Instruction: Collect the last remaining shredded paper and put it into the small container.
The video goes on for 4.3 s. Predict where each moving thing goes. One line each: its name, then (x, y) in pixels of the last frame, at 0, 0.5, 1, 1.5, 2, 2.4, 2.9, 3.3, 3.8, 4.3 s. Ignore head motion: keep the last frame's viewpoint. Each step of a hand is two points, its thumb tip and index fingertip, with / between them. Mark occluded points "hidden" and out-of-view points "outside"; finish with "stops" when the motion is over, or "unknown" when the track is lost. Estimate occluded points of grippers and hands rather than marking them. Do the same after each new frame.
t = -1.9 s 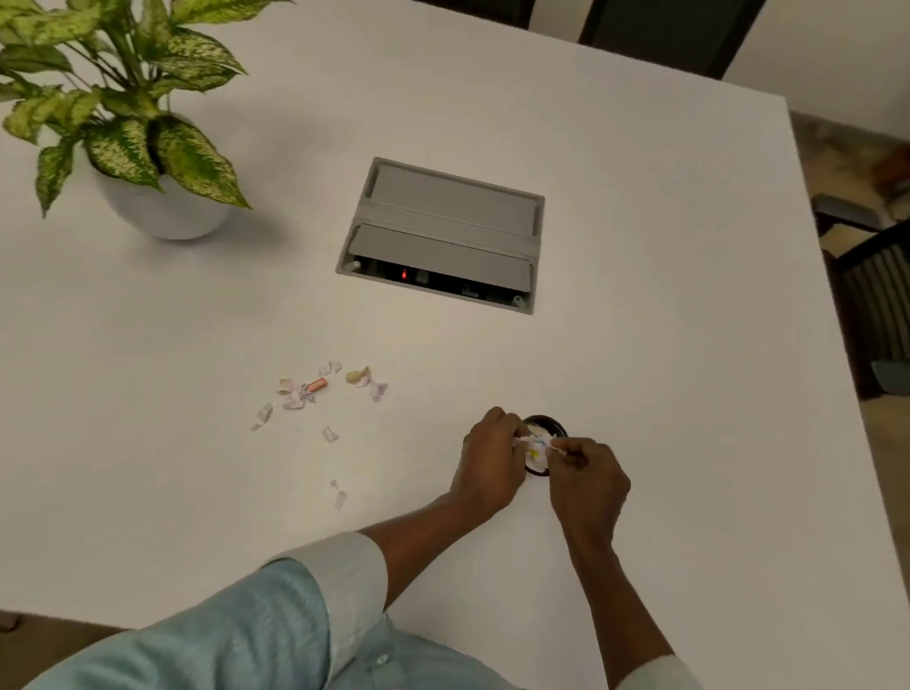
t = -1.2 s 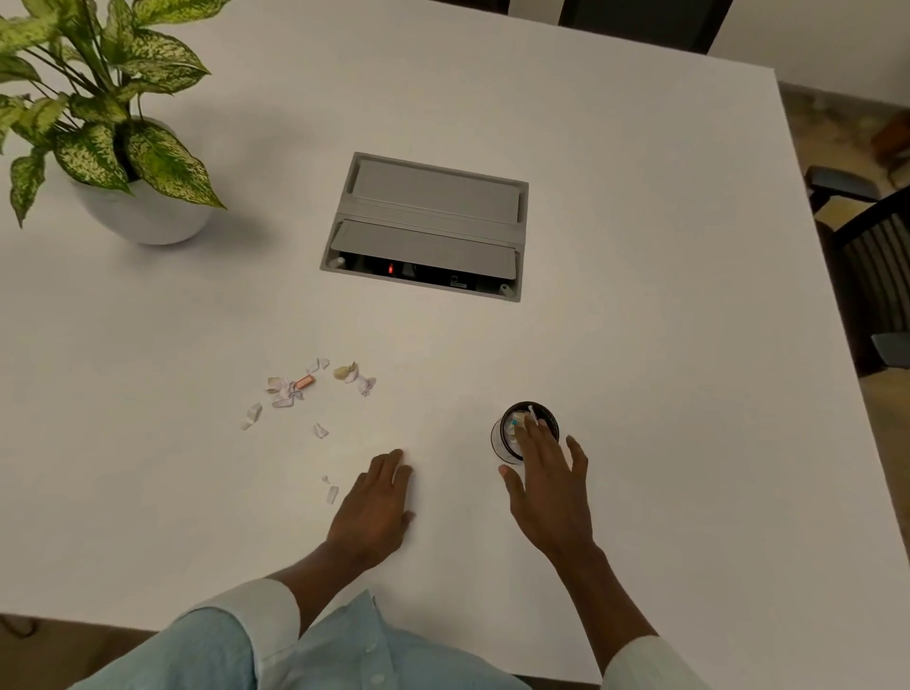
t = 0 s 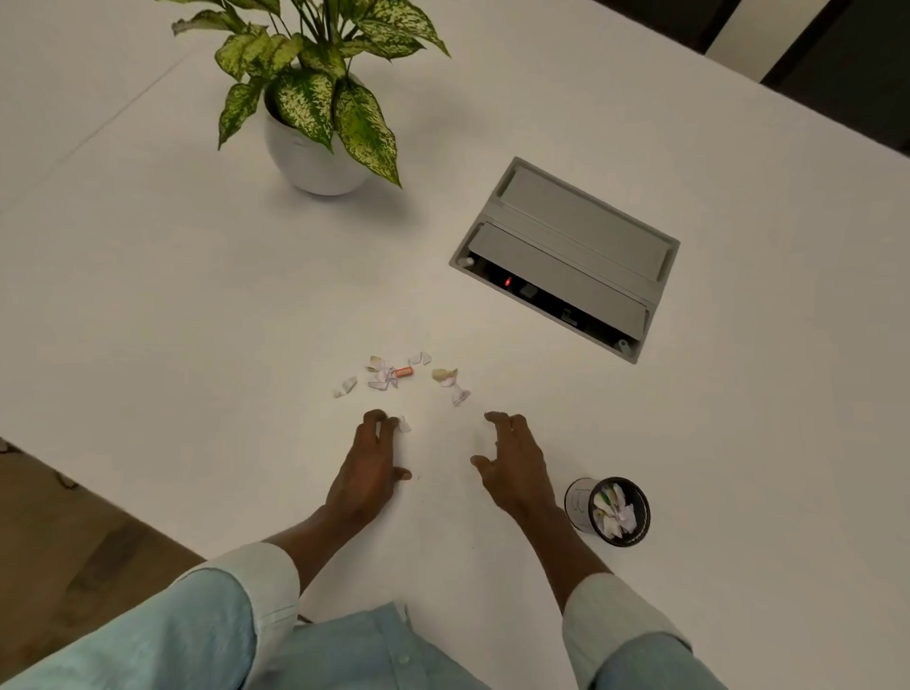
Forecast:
tan and white paper scraps: (451, 383) (458, 372) (511, 422) (581, 487) (633, 520) (618, 502) hidden hidden hidden hidden
small white paper scrap: (404, 424) (445, 436) (492, 450) (546, 466) (620, 503) hidden hidden hidden hidden hidden
left hand: (402, 466)/(395, 419) (399, 449)/(407, 437) (405, 456)/(413, 452) (544, 474)/(557, 468) (616, 498)/(613, 497) (489, 549)/(498, 479) (469, 563)/(488, 479) (429, 539)/(428, 454) (394, 538)/(341, 447) (394, 532)/(340, 446)
right hand: (475, 459)/(486, 418) (457, 408)/(440, 368) (479, 440)/(471, 438) (576, 488)/(580, 490) (657, 537)/(651, 522) (601, 543)/(619, 503) (593, 523)/(609, 502) (555, 505)/(560, 490) (411, 477)/(431, 452) (414, 481)/(405, 479)

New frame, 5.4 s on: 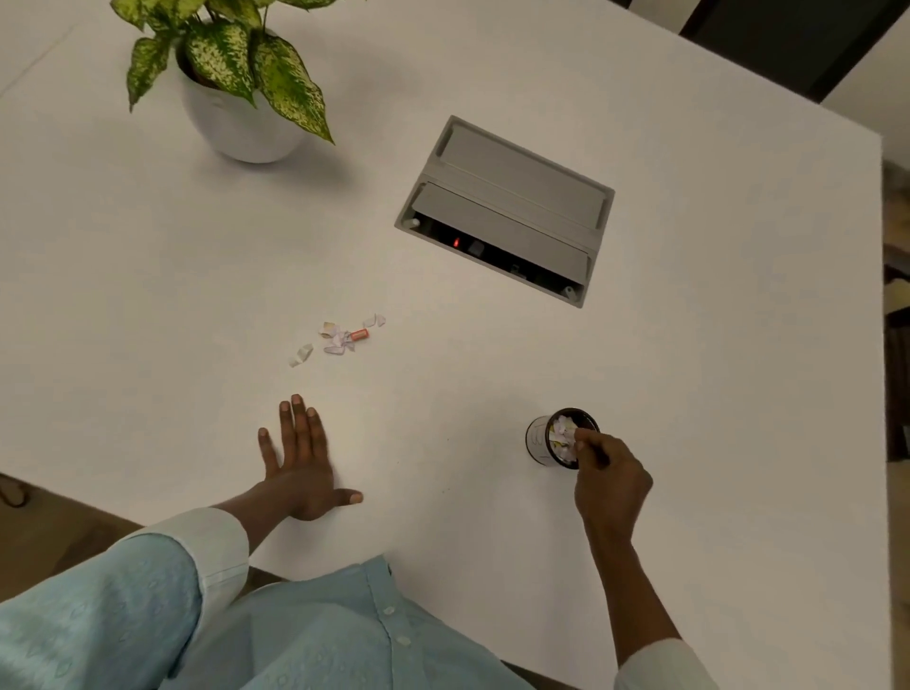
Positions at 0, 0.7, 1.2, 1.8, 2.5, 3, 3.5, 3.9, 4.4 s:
orange and white paper scraps: (344, 337) (344, 337) (344, 337) (333, 339) (423, 373) (580, 445) (569, 437) stops
left hand: (368, 489)/(300, 413) (365, 488)/(300, 414) (362, 486)/(301, 413) (361, 485)/(301, 411) (364, 482)/(299, 411) (367, 485)/(299, 413) (368, 486)/(300, 414) (366, 487)/(301, 413) (341, 438)/(309, 406)
right hand: (583, 446)/(578, 434) (556, 439)/(552, 423) (375, 383)/(394, 346) (335, 353)/(332, 331) (415, 378)/(424, 373) (580, 453)/(588, 446) (570, 460)/(567, 448) (549, 455)/(556, 442) (432, 384)/(426, 380)

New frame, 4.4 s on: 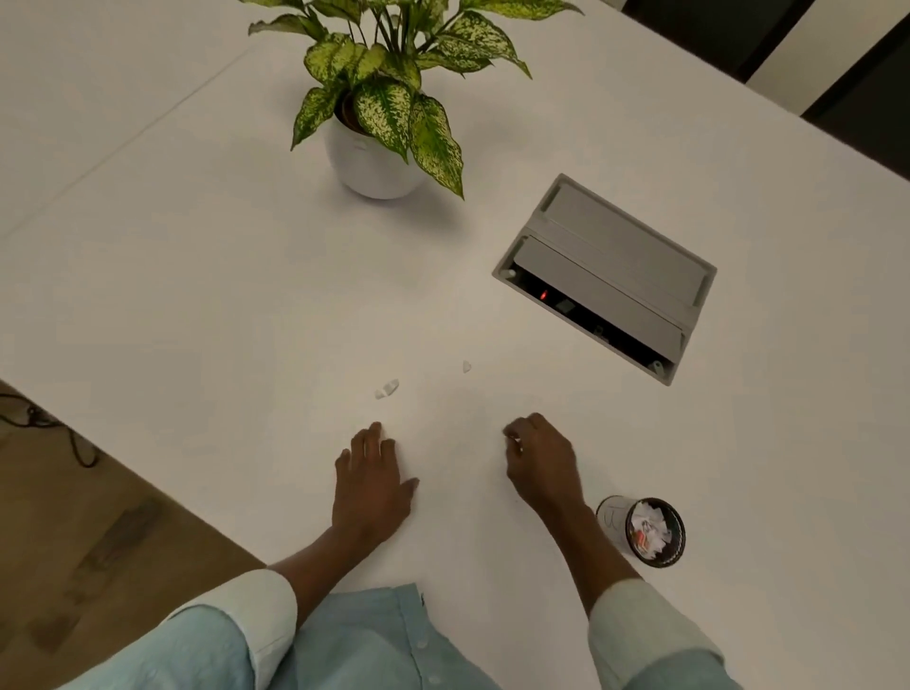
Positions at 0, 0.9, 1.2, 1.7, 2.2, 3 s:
crumpled white paper scrap: (390, 387) (402, 388) (432, 437) (541, 480) (668, 525) hidden
tiny white paper scrap: (466, 367) hidden hidden hidden (671, 529) hidden
left hand: (415, 481)/(388, 441) (392, 419)/(404, 417) (420, 444)/(433, 443) (543, 489)/(545, 487) (668, 532)/(674, 528) (484, 572)/(516, 466)
right hand: (516, 445)/(510, 439) (495, 443)/(479, 422) (493, 473)/(485, 453) (585, 527)/(585, 521) (682, 547)/(681, 538) (635, 558)/(642, 528)

